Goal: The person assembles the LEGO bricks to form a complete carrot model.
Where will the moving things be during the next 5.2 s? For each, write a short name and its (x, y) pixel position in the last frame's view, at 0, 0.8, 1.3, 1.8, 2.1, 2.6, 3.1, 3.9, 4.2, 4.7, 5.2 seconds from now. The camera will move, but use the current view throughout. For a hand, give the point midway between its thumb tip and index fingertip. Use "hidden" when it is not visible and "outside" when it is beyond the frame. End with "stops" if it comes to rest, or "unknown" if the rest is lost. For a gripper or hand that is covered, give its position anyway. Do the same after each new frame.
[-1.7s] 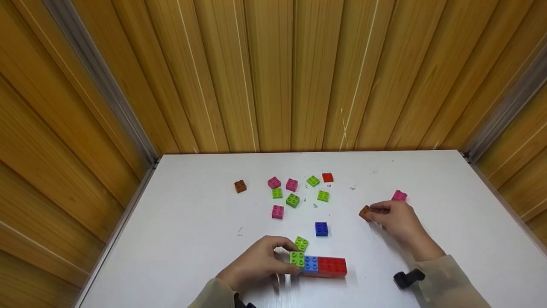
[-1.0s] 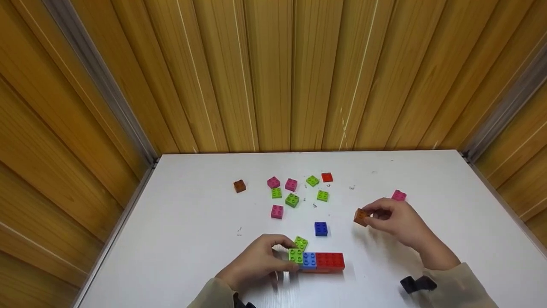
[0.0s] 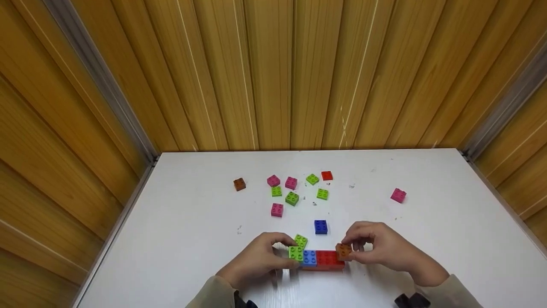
brown LEGO brick: (344, 252) (338, 256) (339, 263) (338, 265) (339, 261) (340, 258) (339, 253) (337, 255) (338, 257) (339, 257) (337, 252)
right hand: (348, 252) (344, 256) (342, 258) (341, 260) (342, 259) (342, 258) (341, 252) (338, 256) (338, 259) (338, 259) (342, 249)

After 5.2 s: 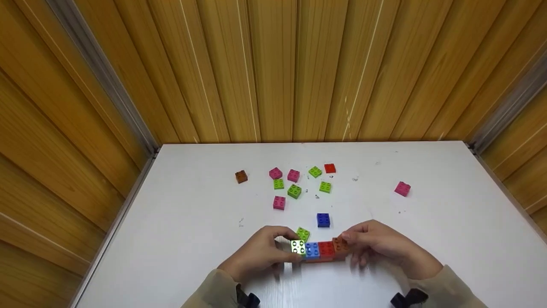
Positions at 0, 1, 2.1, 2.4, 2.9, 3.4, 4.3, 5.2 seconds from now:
dark blue LEGO brick: (323, 220) (323, 220) (324, 225) (324, 231) (327, 242) (327, 247) stops
right hand: (344, 242) (328, 223) (331, 228) (330, 235) (333, 247) (332, 251) stops

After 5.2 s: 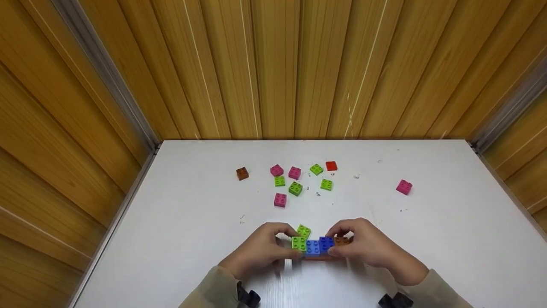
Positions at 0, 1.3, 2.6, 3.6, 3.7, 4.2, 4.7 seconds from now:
pink LEGO brick: (280, 199) (280, 199) (280, 201) (295, 220) (299, 226) (310, 239) (313, 244)
left hand: (307, 251) (278, 195) (285, 202) (301, 223) (305, 229) (316, 243) (318, 248)
right hand: (332, 250) (346, 253) stops

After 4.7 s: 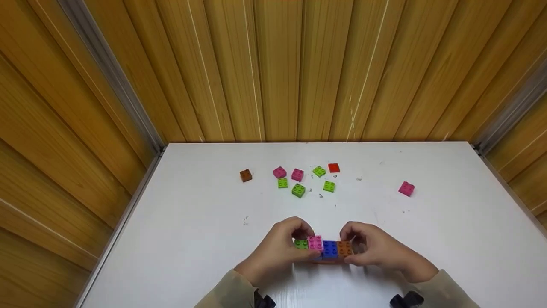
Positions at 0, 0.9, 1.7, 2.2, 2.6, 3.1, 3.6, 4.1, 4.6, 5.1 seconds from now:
left hand: (321, 248) (322, 246) (319, 251) (319, 251) (318, 252) (267, 189) (244, 172) (248, 175) (252, 176) (258, 182)

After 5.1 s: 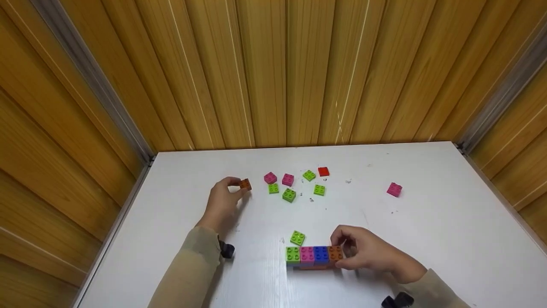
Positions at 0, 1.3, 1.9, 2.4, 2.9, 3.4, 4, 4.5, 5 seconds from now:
brown LEGO brick: (245, 185) (280, 221) (298, 245) stops
left hand: (249, 188) (284, 225) (304, 250) (304, 256) (306, 249) stops

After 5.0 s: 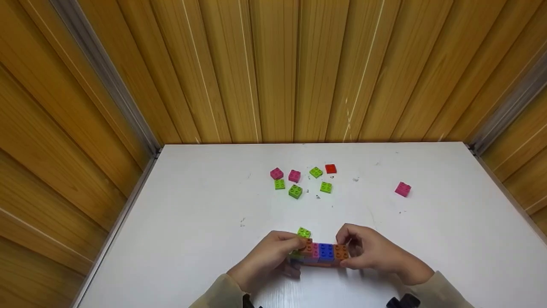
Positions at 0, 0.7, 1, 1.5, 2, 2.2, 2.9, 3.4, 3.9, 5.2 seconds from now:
pink LEGO brick: (403, 189) (403, 189) (403, 189) (403, 189) (403, 189) (403, 189) (403, 189) (402, 190) (397, 191) (351, 208)
right hand: (345, 257) (344, 257) (344, 257) (346, 257) (350, 250) (363, 223) (413, 183) (411, 190) (403, 191) (357, 213)

